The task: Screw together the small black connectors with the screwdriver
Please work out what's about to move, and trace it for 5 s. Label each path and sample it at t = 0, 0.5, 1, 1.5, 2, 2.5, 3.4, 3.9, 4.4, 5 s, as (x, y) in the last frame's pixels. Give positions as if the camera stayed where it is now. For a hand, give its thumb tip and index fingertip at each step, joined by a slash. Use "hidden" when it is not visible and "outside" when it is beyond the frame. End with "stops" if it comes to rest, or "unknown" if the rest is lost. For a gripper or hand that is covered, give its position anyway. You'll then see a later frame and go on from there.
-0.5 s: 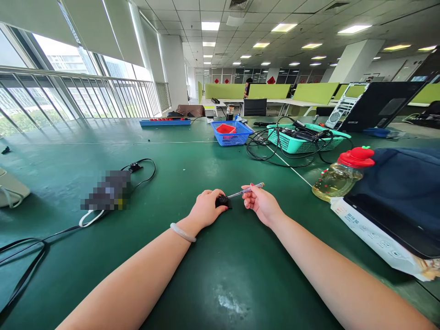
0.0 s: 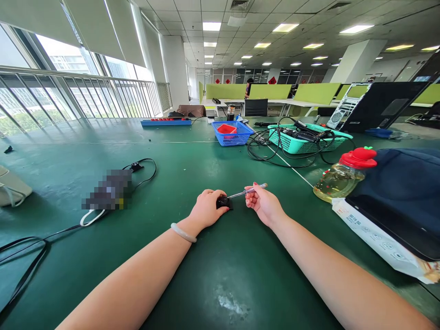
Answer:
small screwdriver with gold cap: (248, 191) (246, 194) (242, 198) (243, 200) (247, 192) (241, 203) (259, 186) (262, 184) (261, 185) (255, 188)
black connector housing: (223, 203) (223, 202) (223, 201) (222, 201) (223, 202) (223, 202) (224, 201) (228, 204) (203, 226) (72, 243)
left hand: (227, 208)/(227, 198) (225, 208)/(228, 197) (225, 208)/(228, 197) (225, 208)/(228, 197) (225, 207)/(228, 196) (227, 208)/(228, 196) (213, 196)/(216, 192) (244, 220)/(240, 202) (208, 235)/(211, 231) (76, 239)/(88, 230)

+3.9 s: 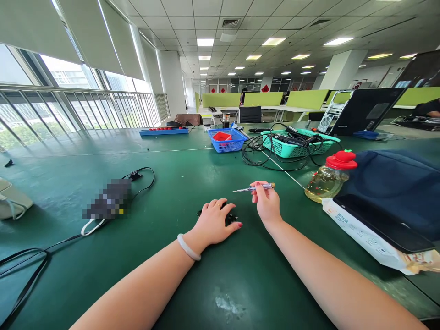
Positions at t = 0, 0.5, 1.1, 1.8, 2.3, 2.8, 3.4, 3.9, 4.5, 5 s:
small screwdriver with gold cap: (254, 188) (254, 189) (249, 192) (247, 193) stops
black connector housing: (224, 208) (200, 231) (77, 250) (79, 250) (76, 254) (80, 255) (83, 256) (83, 244) (85, 242) (83, 240)
left hand: (239, 223)/(236, 206) (206, 239)/(208, 235) (79, 248)/(90, 239) (77, 240)/(82, 235) unknown
right hand: (256, 181)/(251, 186) (255, 183)/(250, 187) (249, 186)/(244, 191) (249, 186)/(244, 191) stops

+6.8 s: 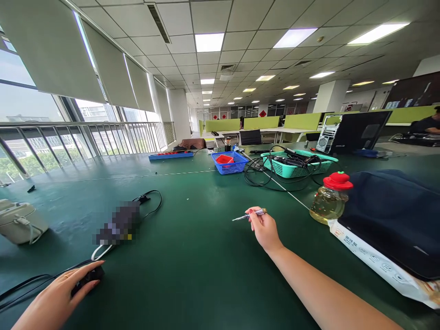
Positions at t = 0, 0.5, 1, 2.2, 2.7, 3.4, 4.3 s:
small screwdriver with gold cap: (250, 214) (249, 217) (247, 218) (246, 219) (248, 218) (246, 225) (239, 239)
black connector housing: (95, 273) (96, 274) (93, 276) hidden (192, 246) (227, 230) (226, 228)
right hand: (251, 210)/(246, 214) (248, 211)/(243, 216) (247, 213)/(243, 218) (244, 215)/(241, 220) (247, 213)/(243, 218) (245, 222)/(241, 228) (237, 242)/(234, 244)

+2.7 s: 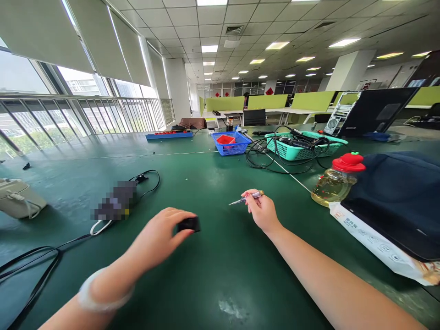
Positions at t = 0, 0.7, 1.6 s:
small screwdriver with gold cap: (247, 198) (244, 205) (236, 219)
black connector housing: (188, 225) (224, 210) (223, 208)
left hand: (190, 229)/(193, 218) (227, 215)/(229, 201) (224, 213)/(226, 200)
right hand: (246, 193)/(241, 198) (243, 202)/(239, 208) (234, 221)/(230, 223)

